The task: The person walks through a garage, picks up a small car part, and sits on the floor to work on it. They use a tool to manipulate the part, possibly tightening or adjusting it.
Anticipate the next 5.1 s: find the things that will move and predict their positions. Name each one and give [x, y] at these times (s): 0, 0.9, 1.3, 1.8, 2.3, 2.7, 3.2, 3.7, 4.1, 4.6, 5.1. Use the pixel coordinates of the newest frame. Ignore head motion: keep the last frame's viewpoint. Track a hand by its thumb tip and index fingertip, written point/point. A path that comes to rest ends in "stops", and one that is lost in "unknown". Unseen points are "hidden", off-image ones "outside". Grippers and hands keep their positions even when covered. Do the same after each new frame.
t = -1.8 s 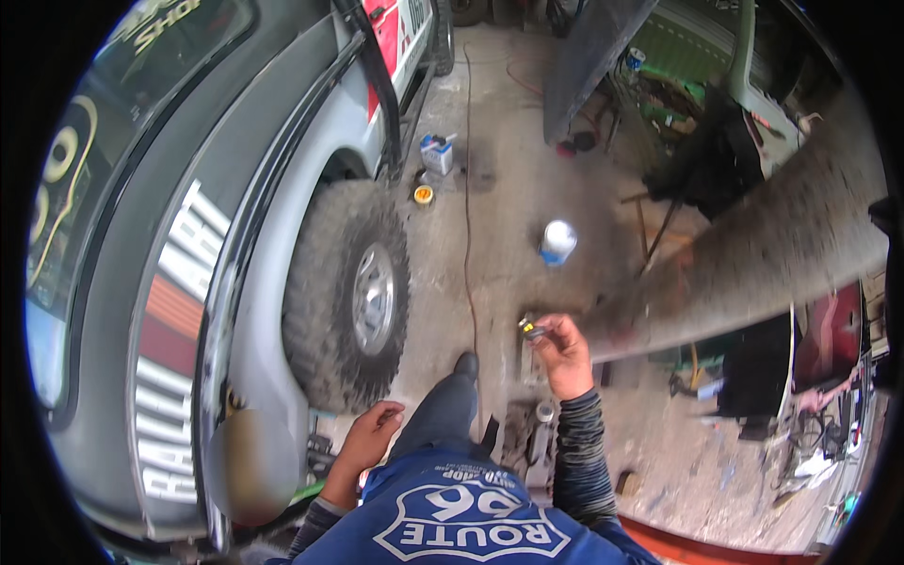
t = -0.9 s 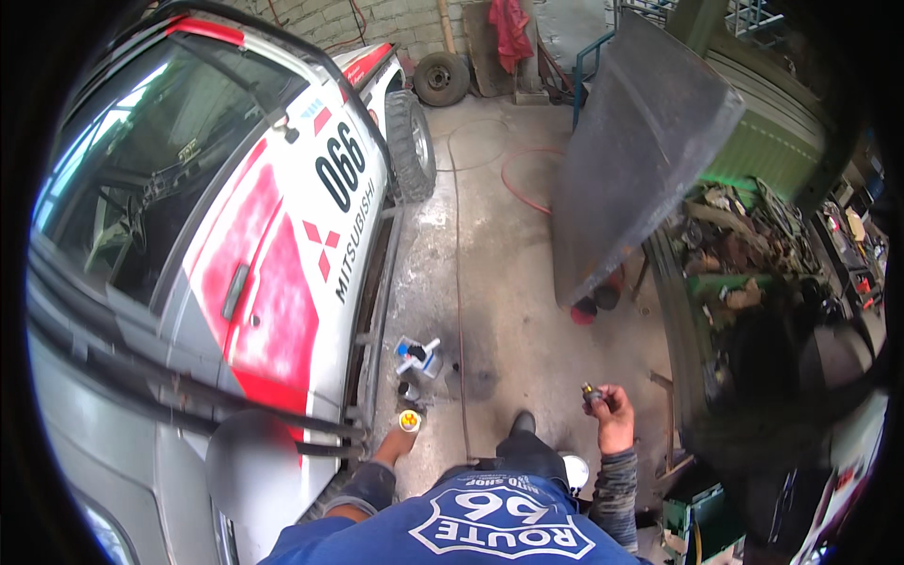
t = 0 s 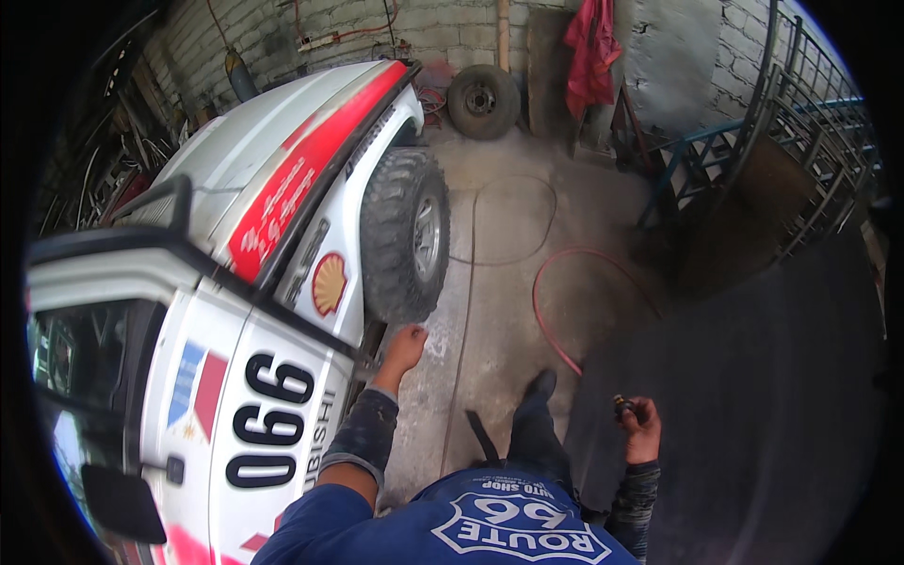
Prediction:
small metal sensor with yellow band: [623, 408] [559, 122] [530, 83] [420, 54] [378, 64] [330, 80] [256, 104] [240, 116] [200, 133] [183, 153] [179, 154]
left hand: [424, 332]/[420, 332] [456, 240]/[452, 250] [481, 81]/[480, 85] [409, 67]/[408, 72] [347, 59]/[345, 63] [304, 78]/[303, 82] [255, 116]/[256, 120] [198, 129]/[197, 133] [221, 185]/[222, 186] [189, 201]/[190, 202] [160, 193]/[161, 196]
right hand: [626, 411]/[630, 404] [560, 121]/[561, 117] [530, 83]/[531, 81] [423, 54]/[420, 53] [380, 63]/[378, 63] [331, 80]/[329, 80] [258, 102]/[256, 103] [240, 115]/[240, 115] [201, 132]/[200, 132] [183, 152]/[183, 153] [180, 154]/[180, 154]

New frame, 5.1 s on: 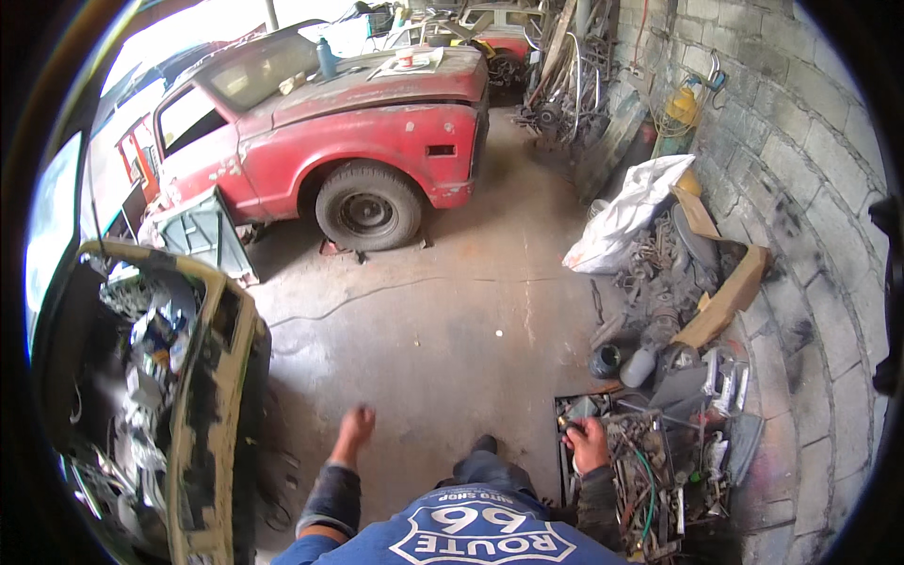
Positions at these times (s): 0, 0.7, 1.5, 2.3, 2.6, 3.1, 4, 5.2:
small metal sensor with yellow band: [568, 425] [537, 183] [553, 105] [583, 118] [577, 122] [563, 141] [551, 115] [539, 116]
left hand: [370, 409]/[367, 412] [425, 292]/[422, 292] [499, 151]/[499, 157] [522, 119]/[518, 124] [537, 119]/[536, 122] [538, 130]/[540, 132] [542, 106]/[542, 110] [537, 115]/[538, 118]
right hand: [569, 428]/[571, 425] [543, 184]/[541, 182] [555, 106]/[555, 105] [585, 117]/[586, 118] [578, 120]/[580, 122] [562, 141]/[565, 142] [552, 113]/[553, 117] [538, 114]/[541, 114]

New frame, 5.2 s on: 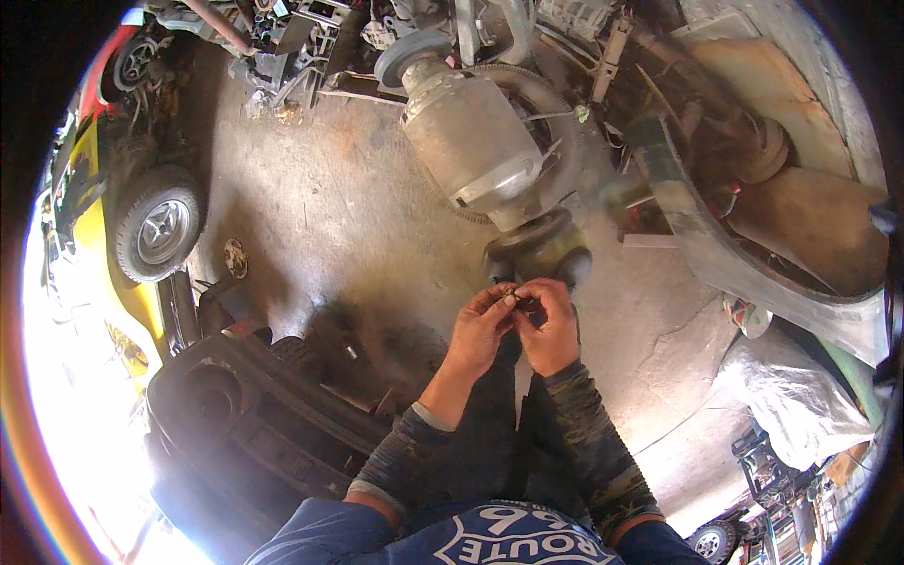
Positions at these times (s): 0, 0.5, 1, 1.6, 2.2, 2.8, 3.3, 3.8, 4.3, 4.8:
small metal sensor with yellow band: [518, 298] [507, 293] [491, 279] [490, 276] stops
left hand: [508, 298]/[513, 287] [498, 290]/[507, 283] [483, 274]/[492, 272] [481, 274]/[485, 270] stops
right hand: [519, 311]/[524, 289] [517, 303]/[518, 286] [499, 287]/[500, 278] [496, 286]/[495, 276] stops

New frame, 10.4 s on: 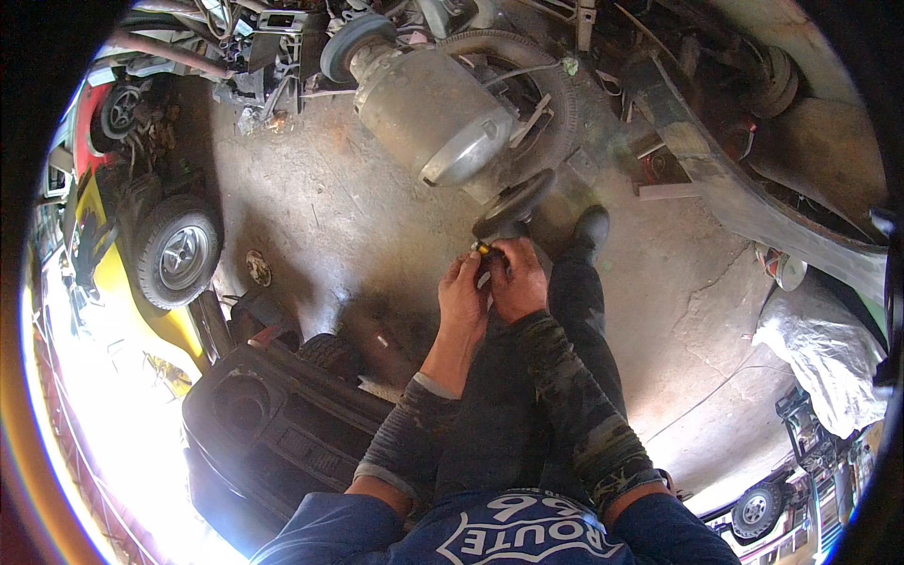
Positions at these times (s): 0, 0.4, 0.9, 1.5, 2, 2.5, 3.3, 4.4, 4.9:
small metal sensor with yellow band: [486, 251] [484, 249] [484, 248] [482, 248] [483, 247] [482, 248] [481, 249] [533, 282] [563, 291]
left hand: [473, 255]/[480, 248] [471, 253]/[480, 247] [473, 253]/[480, 247] [472, 252]/[478, 247] [474, 250]/[477, 246] [475, 250]/[477, 247] [474, 247]/[478, 247] [520, 287]/[527, 279] [547, 287]/[563, 282]
right hand: [497, 259]/[498, 248] [496, 258]/[496, 244] [497, 255]/[497, 244] [493, 254]/[494, 244] [491, 255]/[492, 244] [493, 258]/[489, 249] [492, 252]/[485, 251] [547, 297]/[547, 279] [579, 311]/[578, 289]

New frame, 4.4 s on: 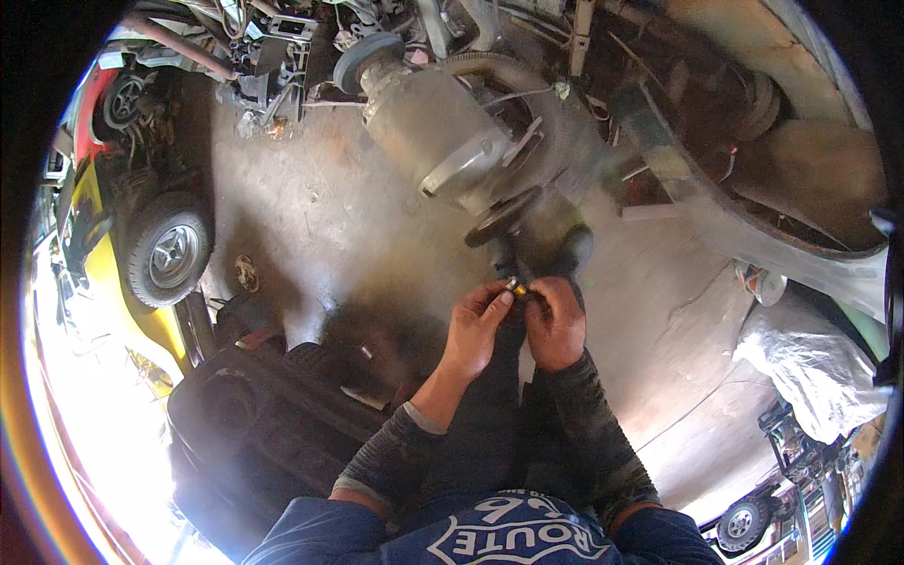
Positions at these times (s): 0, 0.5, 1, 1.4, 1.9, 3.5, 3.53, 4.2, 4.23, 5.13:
small metal sensor with yellow band: [520, 290] [548, 297] [548, 309] [636, 319] [696, 428] [737, 550] [738, 551] [727, 551] [727, 550] [742, 552]
left hand: [507, 294]/[514, 288] [533, 293]/[547, 289] [513, 276]/[524, 293] [482, 249]/[479, 248] [450, 173]/[452, 159] [742, 307]/[734, 290] [747, 310]/[741, 292] [783, 475]/[783, 468] [784, 473]/[783, 466] [779, 484]/[780, 476]
right hand: [533, 304]/[533, 287] [562, 316]/[562, 295] [564, 321]/[564, 304] [638, 330]/[640, 318] [694, 421]/[696, 429] [730, 552]/[734, 554] [731, 552]/[735, 555] [725, 551]/[726, 553] [725, 550]/[727, 552] [741, 552]/[741, 553]

